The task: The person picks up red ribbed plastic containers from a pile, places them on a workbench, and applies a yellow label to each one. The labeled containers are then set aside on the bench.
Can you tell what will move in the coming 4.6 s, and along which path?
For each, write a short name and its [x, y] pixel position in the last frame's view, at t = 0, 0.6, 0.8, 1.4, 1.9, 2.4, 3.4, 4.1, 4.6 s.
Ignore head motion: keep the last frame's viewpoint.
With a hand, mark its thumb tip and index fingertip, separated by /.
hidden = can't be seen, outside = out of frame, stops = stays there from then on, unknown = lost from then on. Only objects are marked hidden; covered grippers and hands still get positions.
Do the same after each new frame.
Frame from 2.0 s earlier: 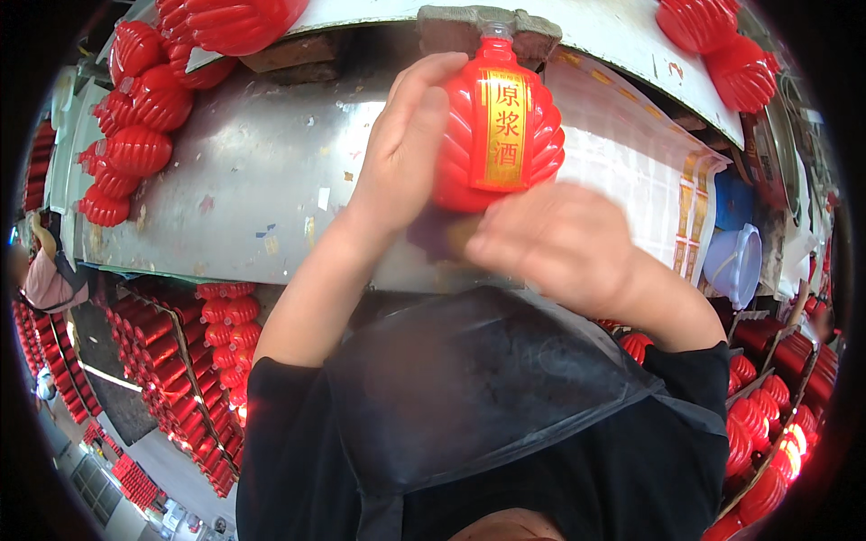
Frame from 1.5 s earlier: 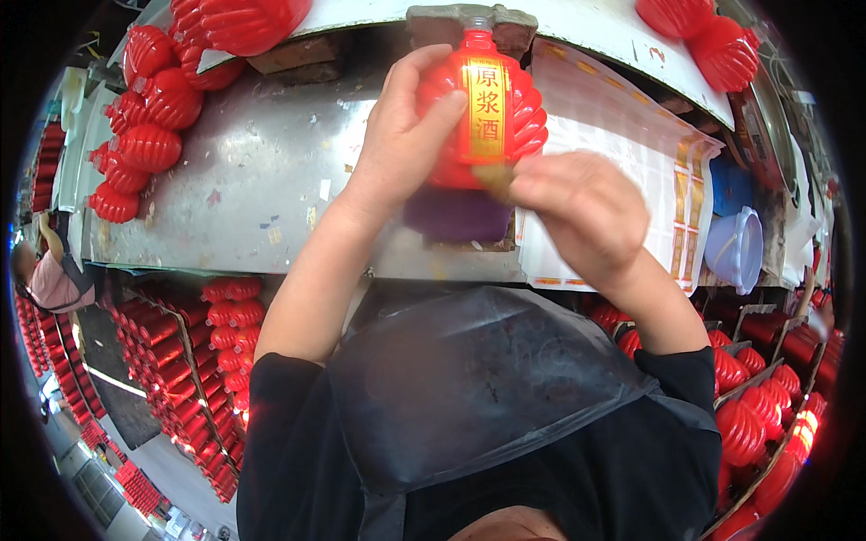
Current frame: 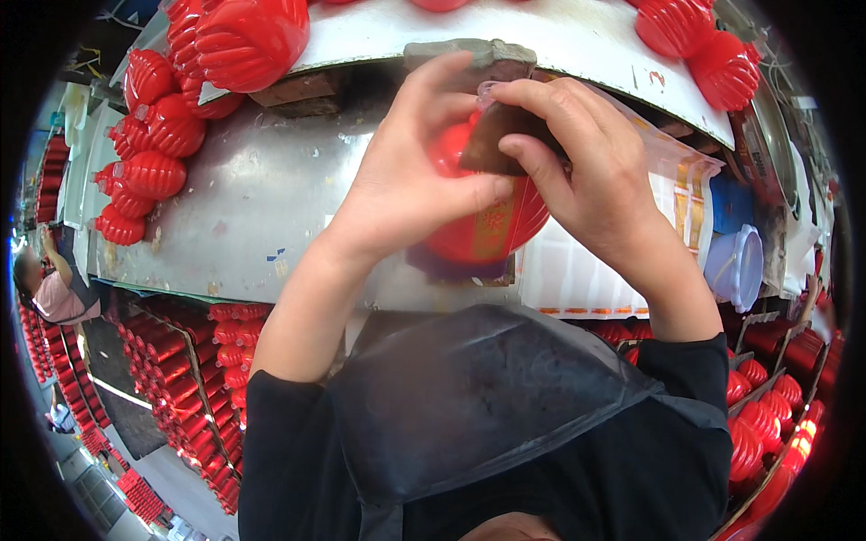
red ribbed bottle: [484, 189] [482, 182] [482, 187] [500, 202] [464, 197] [268, 352] [281, 323] [281, 323] hidden
red ribbed bottle: [252, 41] [252, 41] [252, 41] [252, 41] [252, 41] [252, 41] [265, 33] [799, 144] [751, 131]
flat brown scraper: [498, 142] [475, 259] [524, 145] [527, 151] [641, 147] [567, 69] outside hidden hidden
left hand: [507, 185]/[462, 63] [471, 116]/[468, 74] [465, 118]/[470, 81] [510, 99]/[520, 108] [399, 212]/[393, 197] [247, 363]/[252, 365] [286, 330]/[280, 324] [147, 308]/[143, 300] [202, 166]/[206, 152]
right hand: [522, 134]/[507, 87] [514, 259]/[499, 250] [542, 163]/[539, 130] [547, 157]/[525, 123] [666, 139]/[682, 92] [578, 32]/[552, 27] outside [816, 177]/[810, 186] [761, 142]/[765, 155]

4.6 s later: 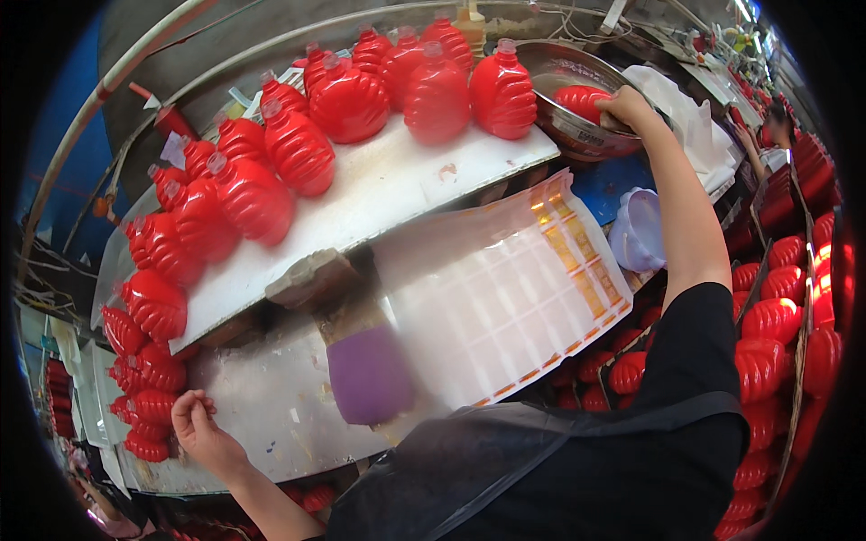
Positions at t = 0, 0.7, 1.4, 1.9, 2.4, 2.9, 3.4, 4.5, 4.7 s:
red ribbed bottle: [585, 105] [600, 79] [371, 348] [344, 327] [348, 322] [357, 326] [360, 327] [355, 334] [354, 333]
flat brown scraper: hidden hidden [419, 332] [596, 357] [554, 351] [470, 337] [446, 340] [403, 346] [431, 366]
yellow label with red characters: hidden hidden hidden [590, 288] [577, 321] [411, 303] [351, 322] [353, 329] [350, 329]
left hand: [193, 401]/[191, 392] [263, 383]/[265, 375] [381, 370]/[329, 313] [325, 329]/[297, 297] [372, 379]/[291, 329] [373, 379]/[296, 330] [330, 306]/[310, 290] [350, 356]/[304, 316] [333, 354]/[305, 314]
right hand: [597, 105]/[610, 110] [630, 78]/[631, 87] [349, 296]/[357, 286] [602, 319]/[600, 303] [582, 344]/[578, 338] [403, 299]/[409, 304] [387, 372]/[357, 357] [349, 316]/[324, 288] [370, 344]/[350, 290]

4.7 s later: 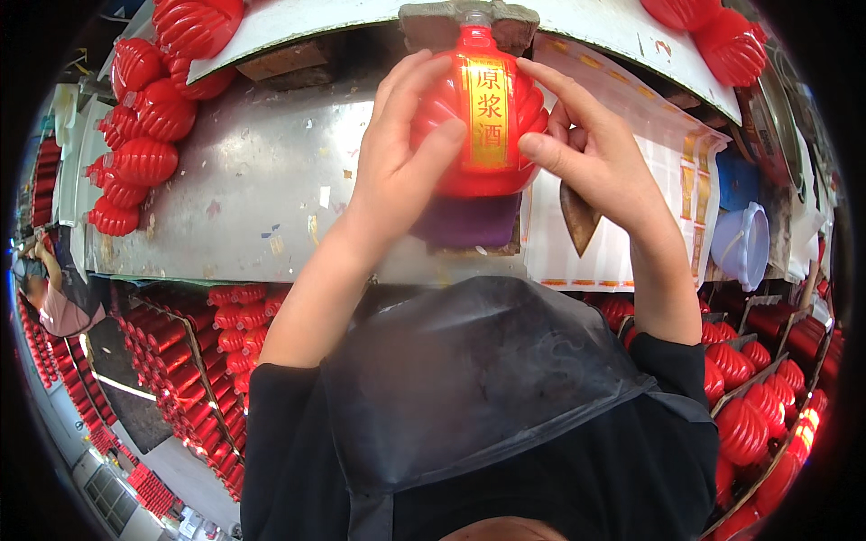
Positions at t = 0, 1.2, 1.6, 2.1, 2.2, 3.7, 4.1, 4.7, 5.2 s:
red ribbed bottle: [478, 122] [477, 116] [477, 117] [480, 121] [480, 123] [477, 114] [479, 122] [484, 134] [486, 151]
flat brown scraper: [579, 214] [563, 203] [573, 182] [565, 173] [565, 174] [504, 194] [484, 56] [563, 184] [565, 205]
yellow label with red characters: [487, 112] [481, 108] [481, 114] [486, 118] [486, 119] [480, 108] [486, 125] [496, 146] [495, 177]
left hand: [463, 129]/[438, 63] [484, 133]/[437, 66] [485, 128]/[421, 46] [493, 138]/[456, 55] [493, 139]/[456, 57] [457, 112]/[425, 56] [475, 98]/[433, 42] [483, 70]/[462, 68] [503, 128]/[470, 60]
right hand: [521, 143]/[520, 68] [503, 128]/[511, 54] [528, 93]/[512, 41] [502, 112]/[479, 53] [503, 113]/[479, 52] [518, 230]/[504, 220] [504, 49]/[499, 23] [517, 83]/[520, 71] [501, 112]/[509, 87]

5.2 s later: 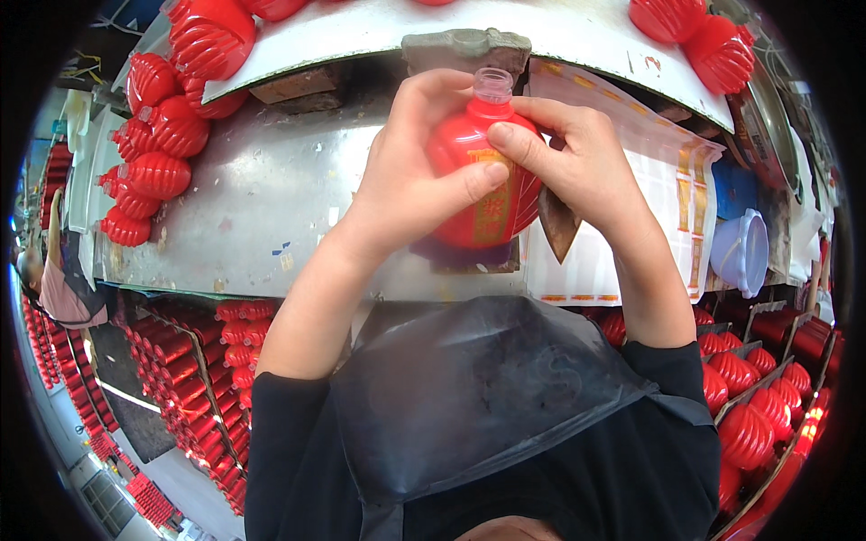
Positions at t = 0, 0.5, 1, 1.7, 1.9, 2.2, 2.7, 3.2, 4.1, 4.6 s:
red ribbed bottle: [483, 173] [482, 164] [481, 169] [482, 167] [475, 145] [475, 143] [479, 138] [479, 149] [507, 171] [269, 335]
flat brown scraper: [559, 222] [504, 222] [492, 133] [484, 80] [459, 183] [498, 127] [472, 193] [479, 55] [579, 105] [582, 9]
yellow label with red characters: [492, 197] [491, 173] [490, 189] [490, 173] [485, 132] [484, 138] [482, 128] [490, 141] [509, 181] [265, 325]
left hand: [497, 151]/[467, 87] [465, 97]/[455, 72] [441, 87]/[449, 71] [439, 83]/[446, 66] [428, 68]/[432, 60] [430, 66]/[439, 63] [416, 76]/[431, 73] [441, 80]/[441, 71] [497, 109]/[485, 87] [233, 329]/[233, 329]
right hand: [496, 136]/[505, 111] [523, 211]/[516, 176] [515, 121]/[498, 74] [513, 95]/[492, 64] [489, 210]/[476, 205] [529, 145]/[518, 132] [498, 227]/[487, 213] [485, 50]/[476, 23] [578, 97]/[572, 59] outside

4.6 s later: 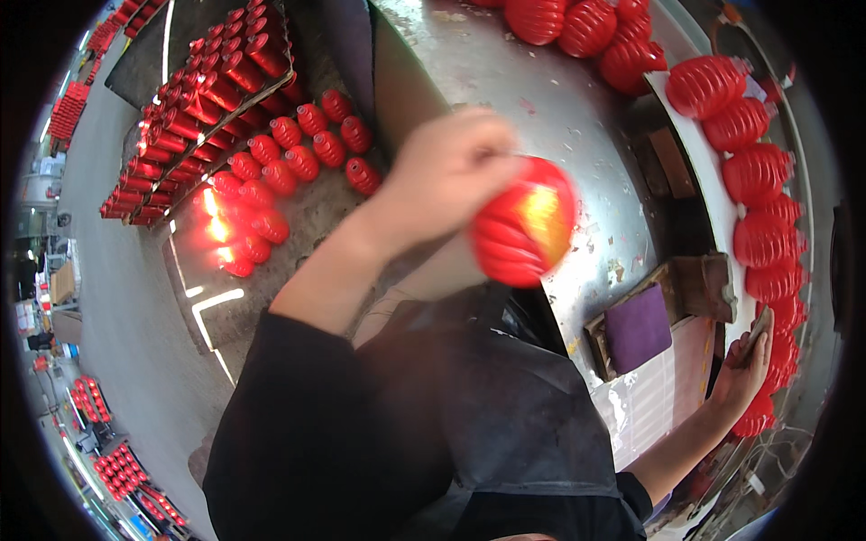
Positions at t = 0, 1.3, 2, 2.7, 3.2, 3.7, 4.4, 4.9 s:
red ribbed bottle: [524, 220] [334, 192] [340, 202] [339, 188] [369, 174] hidden hidden hidden
red ribbed bottle: [704, 85] [704, 85] [704, 85] [701, 89] [727, 167] [738, 492] [694, 492] [701, 486]
flat brown scraper: [752, 335] hidden hidden [731, 126] [769, 233] hidden hidden hidden
left hand: [508, 171]/[500, 168] [364, 179]/[363, 170] [333, 203]/[329, 199] [334, 178]/[328, 167] [451, 43]/[456, 36] [601, 9]/outside outside outside
right hand: [763, 337]/[767, 313] [737, 384]/[734, 377] [743, 354]/[741, 344] [730, 75]/[748, 73] [776, 184]/[770, 199] [724, 526]/[718, 523] [684, 505]/[680, 510] [691, 502]/[690, 506]

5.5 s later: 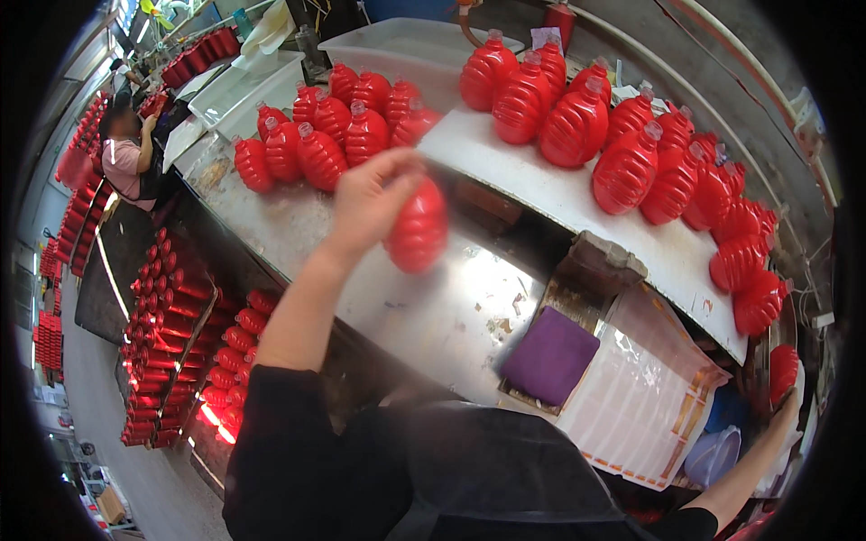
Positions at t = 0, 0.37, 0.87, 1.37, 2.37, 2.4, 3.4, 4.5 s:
red ribbed bottle: [782, 373] [807, 358] [566, 331] [550, 312] [528, 278] [528, 279] [563, 321] [562, 329]
red ribbed bottle: [415, 223] [450, 253] [445, 247] stops
flat brown scraper: hidden hidden [644, 340] [586, 396] hidden hidden [622, 388] [611, 368]
yellow label with red characters: hidden hidden hidden hidden [653, 434] [654, 434] [630, 304] [593, 317]
left hand: [415, 174]/[419, 155] [456, 232]/[466, 196] [579, 361]/[597, 289] [579, 327]/[574, 265] [564, 320]/[557, 260] [563, 319]/[557, 260] [585, 326]/[570, 256] [578, 350]/[580, 276]

